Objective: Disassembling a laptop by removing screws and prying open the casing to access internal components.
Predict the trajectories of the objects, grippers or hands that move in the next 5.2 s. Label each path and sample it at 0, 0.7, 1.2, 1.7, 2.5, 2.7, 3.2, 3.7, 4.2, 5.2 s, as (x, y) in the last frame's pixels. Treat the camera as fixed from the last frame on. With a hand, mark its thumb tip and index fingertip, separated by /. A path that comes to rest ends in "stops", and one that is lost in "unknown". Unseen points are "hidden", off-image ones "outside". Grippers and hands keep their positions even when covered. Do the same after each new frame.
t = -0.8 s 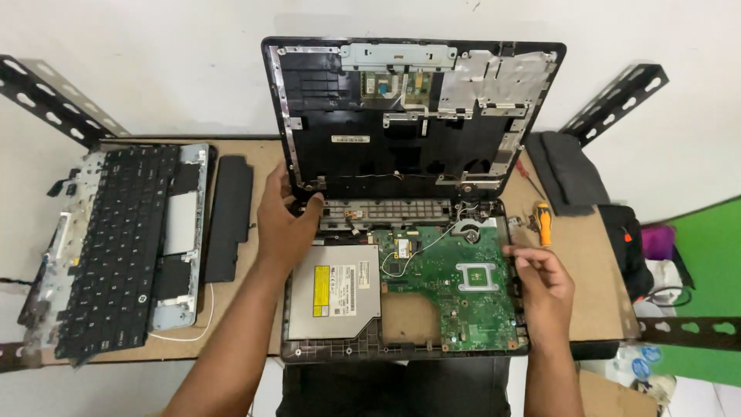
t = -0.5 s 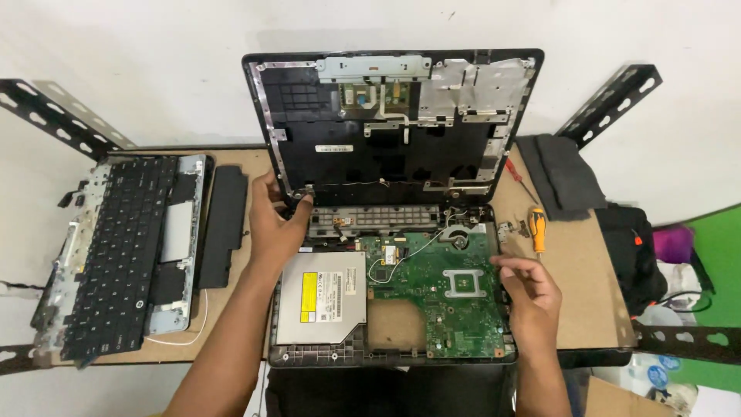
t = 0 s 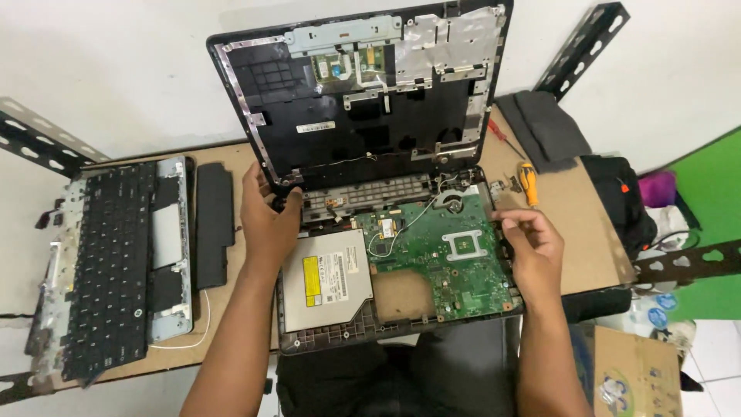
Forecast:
left hand: (295, 186)/(255, 159) (293, 190)/(252, 161) (290, 189)/(251, 159) (289, 190)/(253, 161) (295, 185)/(258, 157) (293, 190)/(254, 162) (291, 190)/(254, 163) (292, 191)/(255, 163) (290, 189)/(256, 163) (344, 261)/(348, 234)
right hand: (504, 218)/(502, 211) (535, 211)/(541, 207) (561, 147)/(561, 142) (550, 157)/(549, 152) (553, 159)/(553, 153) (552, 158)/(552, 153) (552, 157)/(551, 152) (553, 157)/(552, 153) (553, 157)/(552, 153) (548, 161)/(547, 159)

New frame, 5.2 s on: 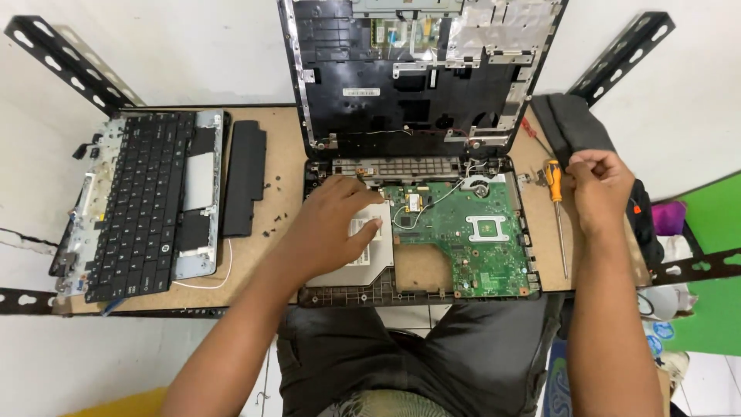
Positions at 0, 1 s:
left hand: (376, 223)/(381, 199) (384, 281)/(383, 219)

